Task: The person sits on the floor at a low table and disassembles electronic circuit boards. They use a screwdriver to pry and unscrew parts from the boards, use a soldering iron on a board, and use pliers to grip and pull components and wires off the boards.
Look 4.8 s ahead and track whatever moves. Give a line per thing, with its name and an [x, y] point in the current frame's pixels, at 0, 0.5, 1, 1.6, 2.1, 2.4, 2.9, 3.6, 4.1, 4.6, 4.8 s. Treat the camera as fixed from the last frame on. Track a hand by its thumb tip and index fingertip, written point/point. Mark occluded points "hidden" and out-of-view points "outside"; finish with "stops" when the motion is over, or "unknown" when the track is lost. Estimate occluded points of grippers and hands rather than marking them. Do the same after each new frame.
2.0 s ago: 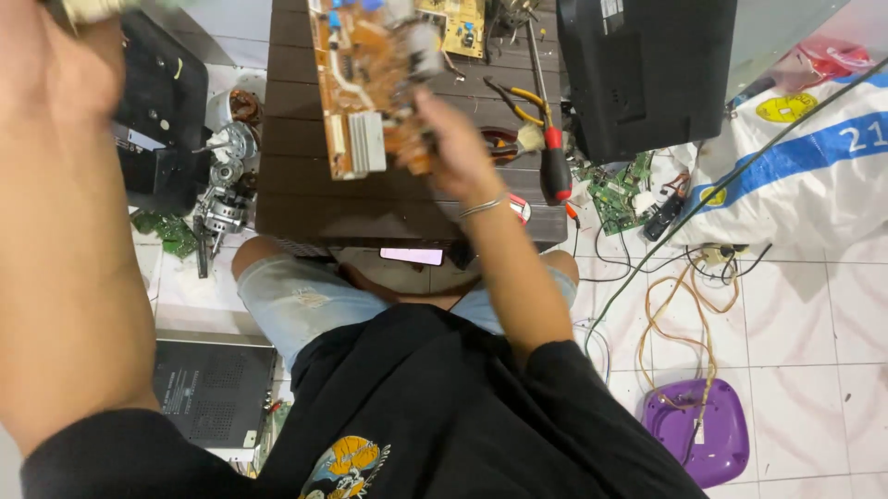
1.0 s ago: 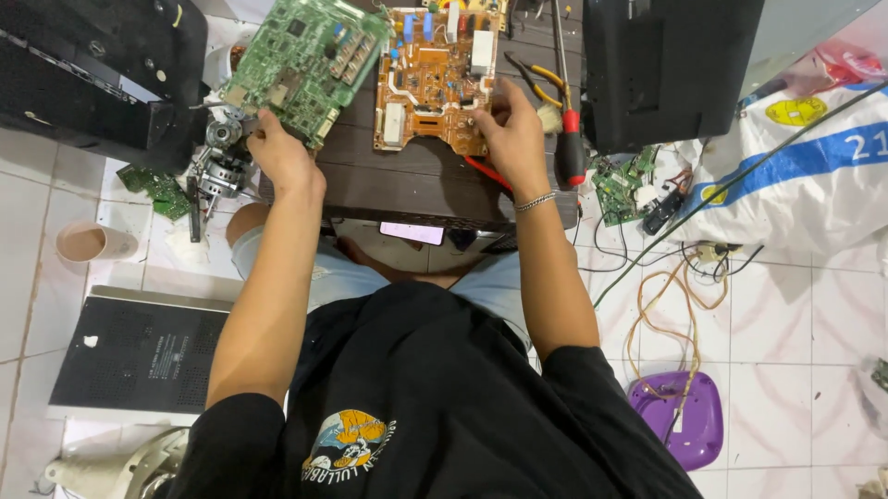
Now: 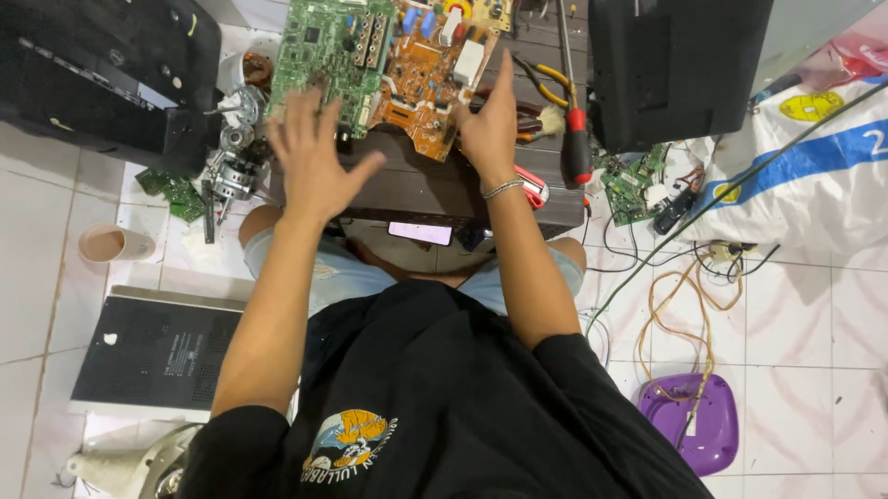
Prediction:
brown and green power circuit board: [433, 76] [493, 49] [449, 95] [401, 145] [397, 112] [391, 106] [413, 147] [387, 149] stops
green main board with ports: [330, 62] [344, 40] [394, 71] [332, 39] [332, 39] [332, 39] [332, 39] [332, 39] [332, 39] hidden hidden
orange soldering iron: [587, 202] [587, 202] [587, 202] [587, 202] [587, 202] [587, 202] [587, 202] [587, 202] [582, 166] [581, 154] [584, 163]
red utility knife: [529, 186] [529, 186] [529, 186] [529, 186] [529, 186] [517, 164] [499, 131] [480, 130] stops
orange-handled paintbrush: [544, 121] [544, 121] [544, 121] [544, 121] [544, 121] [493, 152] [487, 72] [495, 100] stops
left hand: [385, 155]/[338, 98] [314, 97]/[309, 76] [369, 147]/[381, 107] [371, 173]/[354, 163] [322, 126]/[336, 139] [320, 114]/[342, 135] [350, 152]/[357, 151] [296, 158]/[296, 154] [291, 156]/[290, 160] [318, 177]/[302, 155] [351, 202]/[318, 153]
right hand: [457, 110]/[509, 52] [548, 37]/[556, 5] [549, 130]/[549, 117] [429, 189]/[441, 187] [460, 182]/[509, 121] [482, 164]/[498, 135] [507, 94]/[509, 75] [599, 220]/[586, 213] [585, 196]/[570, 197] [655, 191]/[659, 172] [709, 176]/[699, 161]

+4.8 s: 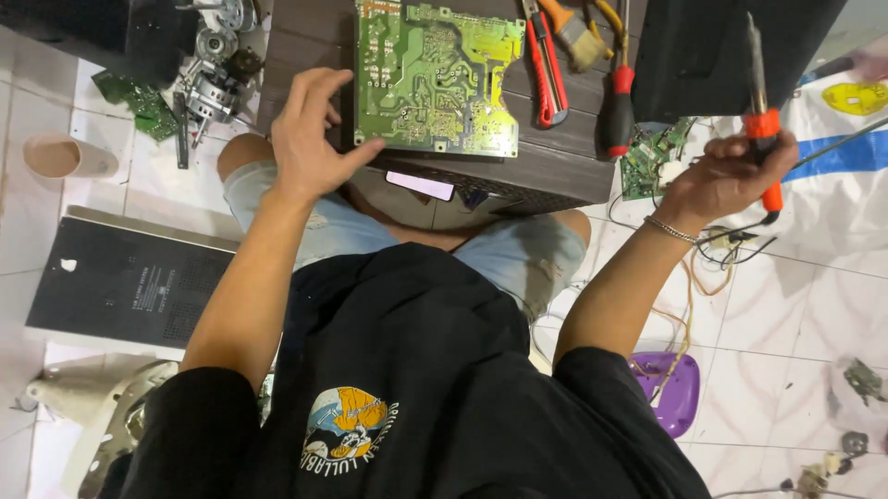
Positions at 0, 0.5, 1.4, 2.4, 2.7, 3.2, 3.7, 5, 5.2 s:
brown and green power circuit board: [437, 80] [432, 90] [428, 90] [423, 83] [427, 80] [423, 85] [426, 84] [432, 64] [430, 35]
orange soldering iron: [763, 139] [495, 136] [515, 142] [524, 144] [538, 141] [531, 131] [544, 131] [588, 115] [608, 65]
left hand: [381, 141]/[348, 74] [397, 158]/[358, 88] [397, 160]/[352, 90] [393, 154]/[348, 87] [395, 153]/[350, 85] [394, 156]/[350, 86] [393, 156]/[349, 87] [379, 114]/[355, 55] [369, 43]/[346, 5]
right hand: [798, 154]/[787, 134] [548, 116]/[544, 106] [566, 119]/[555, 124] [553, 121]/[543, 126] [551, 123]/[543, 125] [553, 131]/[543, 133] [561, 127]/[550, 129] [520, 108]/[551, 73] [525, 68]/[575, 18]

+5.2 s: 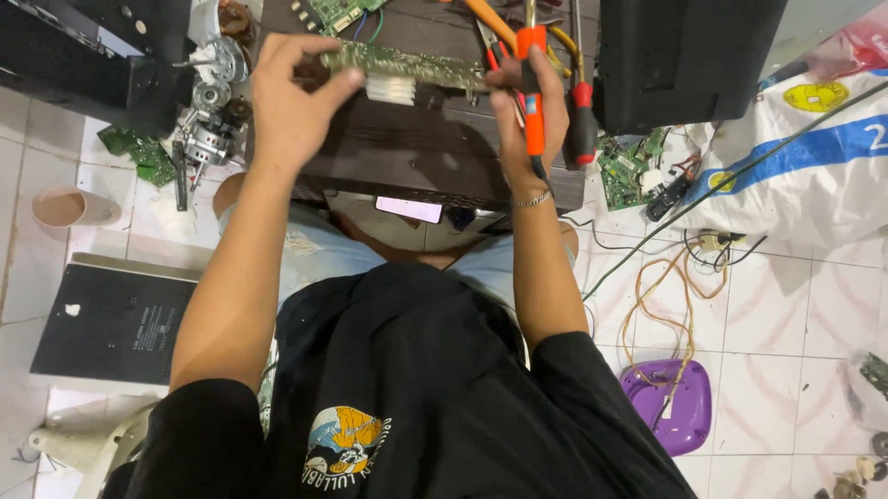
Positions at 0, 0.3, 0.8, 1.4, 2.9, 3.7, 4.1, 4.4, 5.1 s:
brown and green power circuit board: [409, 72] [411, 18] [423, 27] [420, 24] [423, 14] [424, 19] [426, 16] [414, 59] [397, 107]
orange soldering iron: [531, 72] [548, 8] [550, 18] [540, 24] outside outside outside [527, 47] [500, 138]
red utility knife: [494, 58] [494, 58] [494, 58] [506, 79] [365, 83] [368, 70] [368, 58] [374, 106] [366, 178]
left hand: [357, 81]/[336, 51] [337, 15]/outside [422, 133]/[422, 115] [535, 155]/[527, 114] [379, 96]/[364, 65] [375, 74]/[369, 72] [369, 65]/[352, 70] [374, 115]/[357, 84] [383, 179]/[361, 164]
right hand: [495, 96]/[532, 52] [497, 15]/outside [511, 5]/outside [500, 11]/outside outside [501, 4]/outside [501, 7]/outside [491, 67]/[527, 18] [502, 167]/[488, 121]

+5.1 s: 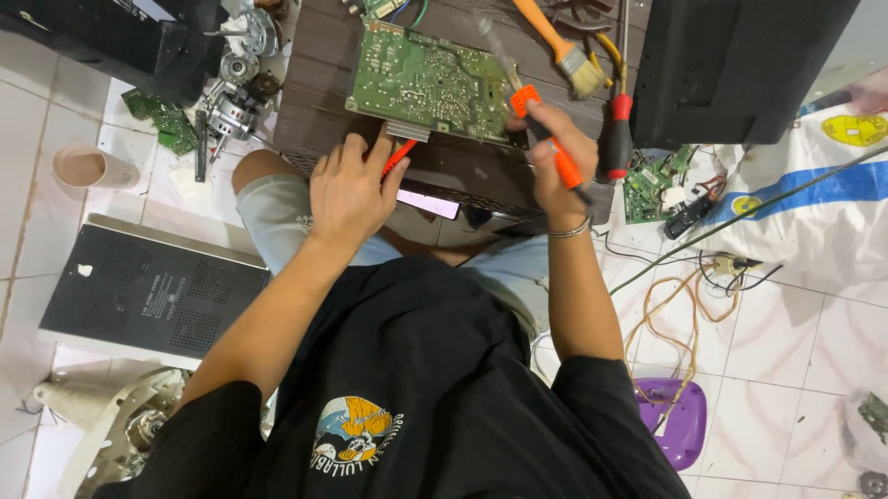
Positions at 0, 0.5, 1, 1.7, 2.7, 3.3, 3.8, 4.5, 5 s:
brown and green power circuit board: [433, 83] [439, 89] [439, 89] [437, 90] [435, 91] [433, 100] [432, 99] [479, 26] [488, 12]
orange soldering iron: [537, 125] [564, 119] [559, 125] [555, 129] [559, 119] [555, 129] [531, 143] [596, 26] [611, 14]
red utility knife: [398, 155] [397, 162] [396, 160] [395, 162] [397, 161] [392, 168] [391, 169] [417, 145] [483, 106]
left hand: [408, 159]/[388, 141] [403, 162]/[385, 142] [403, 162]/[386, 135] [409, 164]/[387, 152] [402, 166]/[384, 137] [401, 172]/[383, 158] [403, 174]/[383, 163] [410, 170]/[391, 135] [462, 124]/[473, 96]
right hand: [537, 156]/[525, 106] [588, 108]/[566, 108] [582, 116]/[560, 113] [572, 124]/[550, 114] [577, 114]/[555, 105] [570, 133]/[551, 112] [509, 178]/[514, 136] [561, 1]/outside outside

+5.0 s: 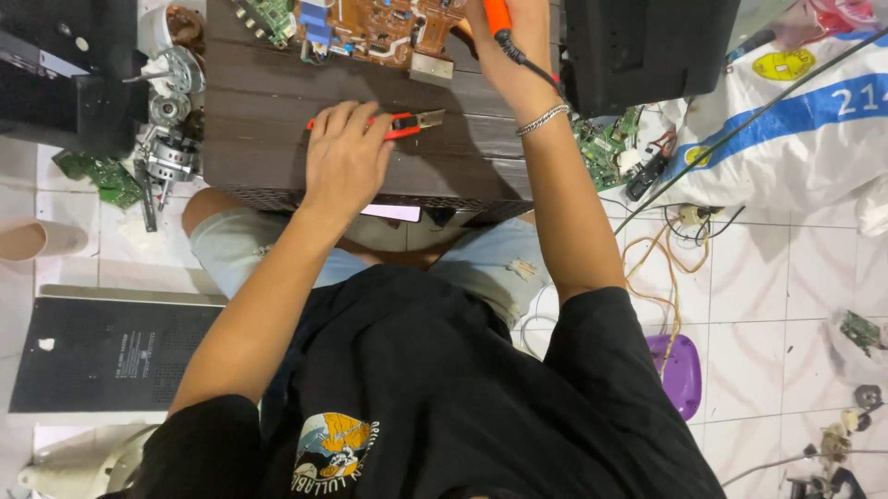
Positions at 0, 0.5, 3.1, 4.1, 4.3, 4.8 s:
brown and green power circuit board: [377, 30] [399, 12] [413, 15] [371, 17] stops
orange soldering iron: [495, 14] outside outside hidden hidden outside

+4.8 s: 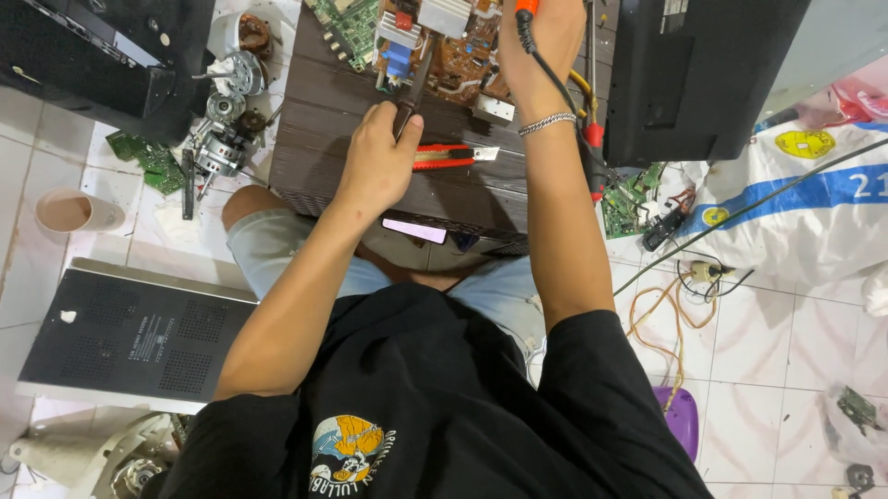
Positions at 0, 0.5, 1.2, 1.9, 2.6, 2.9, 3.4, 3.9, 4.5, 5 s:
brown and green power circuit board: [447, 50] [428, 57] [418, 65] [414, 143] [417, 152] stops
orange soldering iron: [527, 6] [508, 31] [492, 37] [504, 153] [516, 177] [518, 179] [509, 195] stops
dark-handled flat metal tool: [413, 91] [398, 125] [399, 128] [370, 208] [374, 216] stops
left hand: [413, 124]/[403, 131] [404, 151]/[390, 155] [403, 155]/[389, 160] [379, 226]/[360, 217] [384, 230]/[362, 228] stops
right hand: outside [469, 27]/outside [459, 39]/outside [538, 163]/[507, 140] [543, 176]/[513, 160] [545, 178]/[514, 164] [530, 201]/[505, 183] [526, 204]/[503, 189] [528, 194]/[504, 179] [528, 195]/[503, 180]

